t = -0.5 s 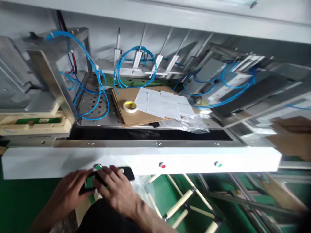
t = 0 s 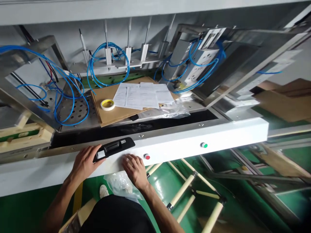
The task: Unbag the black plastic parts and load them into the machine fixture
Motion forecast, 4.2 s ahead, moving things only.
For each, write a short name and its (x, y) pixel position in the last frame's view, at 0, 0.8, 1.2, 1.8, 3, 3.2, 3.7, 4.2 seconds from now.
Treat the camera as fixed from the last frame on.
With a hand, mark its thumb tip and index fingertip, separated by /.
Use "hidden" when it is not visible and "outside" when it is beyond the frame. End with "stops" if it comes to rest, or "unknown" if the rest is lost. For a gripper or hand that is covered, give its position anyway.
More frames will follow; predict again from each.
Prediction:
black plastic panel: (114, 148) (123, 146) (118, 147) (115, 148) (120, 150) (119, 150) (119, 146) (121, 149)
clear plastic bag: (117, 162) (117, 162) (117, 162) (120, 151) (125, 152) (124, 152) (122, 148) (121, 151)
left hand: (104, 156)/(102, 145) (112, 152)/(112, 140) (98, 165)/(97, 157) (97, 151)/(98, 153) (109, 156)/(111, 147) (108, 155)/(110, 146) (107, 145)/(109, 143) (108, 155)/(109, 146)
right hand: (126, 163)/(122, 158) (127, 163)/(123, 160) (127, 159)/(123, 157) (131, 146)/(126, 142) (110, 155)/(108, 144) (116, 153)/(109, 147) (113, 143)/(113, 139) (112, 143)/(114, 143)

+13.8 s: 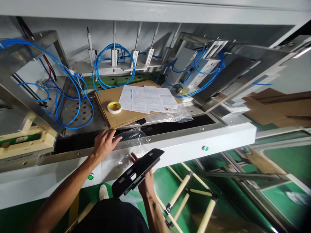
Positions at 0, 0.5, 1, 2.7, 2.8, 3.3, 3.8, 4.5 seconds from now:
black plastic panel: (138, 172) (141, 170) (135, 163) (12, 133) (15, 132) (13, 140) stops
left hand: (119, 135)/(115, 132) (103, 143)/(107, 138) (116, 177)/(114, 155) outside outside (19, 182)/outside (97, 190)/(92, 182) (102, 185)/(89, 179)
right hand: (140, 162)/(134, 158) (139, 165)/(134, 155) (133, 160)/(130, 158) unknown

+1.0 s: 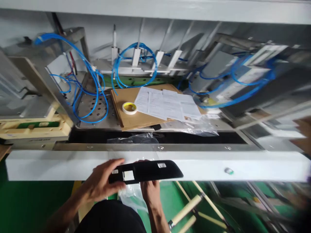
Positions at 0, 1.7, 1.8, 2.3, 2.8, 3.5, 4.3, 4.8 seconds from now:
black plastic panel: (145, 172) (38, 118) (40, 118) (38, 125) (38, 125) (38, 125) hidden hidden
left hand: (124, 181)/(124, 159) (24, 123)/(24, 117) (24, 124)/(25, 118) (37, 163)/(24, 153) (101, 189)/(98, 179) (107, 185)/(96, 175) (124, 146)/(122, 142) (110, 152)/(108, 143)

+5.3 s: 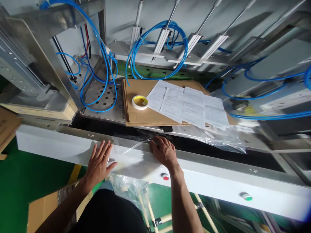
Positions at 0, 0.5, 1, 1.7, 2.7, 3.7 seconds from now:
clear plastic bag: (134, 155) (132, 155) (131, 155) (131, 157) (125, 152) (125, 151)
left hand: (116, 160)/(112, 143) (107, 159)/(102, 155) (108, 162)/(108, 163) (106, 156)/(106, 159) (106, 159)/(106, 162) (106, 160)/(106, 156)
right hand: (153, 140)/(154, 135) (126, 156)/(133, 138) (125, 159)/(131, 137) (131, 152)/(134, 136) (125, 154)/(128, 137) (132, 158)/(139, 137)

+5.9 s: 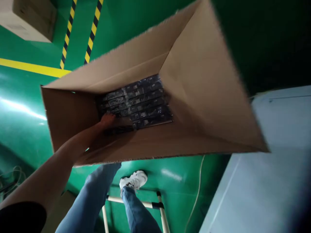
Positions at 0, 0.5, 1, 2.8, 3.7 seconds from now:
black plastic panel in clear bag: (118, 129) (120, 130) (69, 169) hidden hidden
left hand: (118, 122)/(116, 119) (120, 130)/(117, 128) (73, 174)/(80, 145) outside unknown

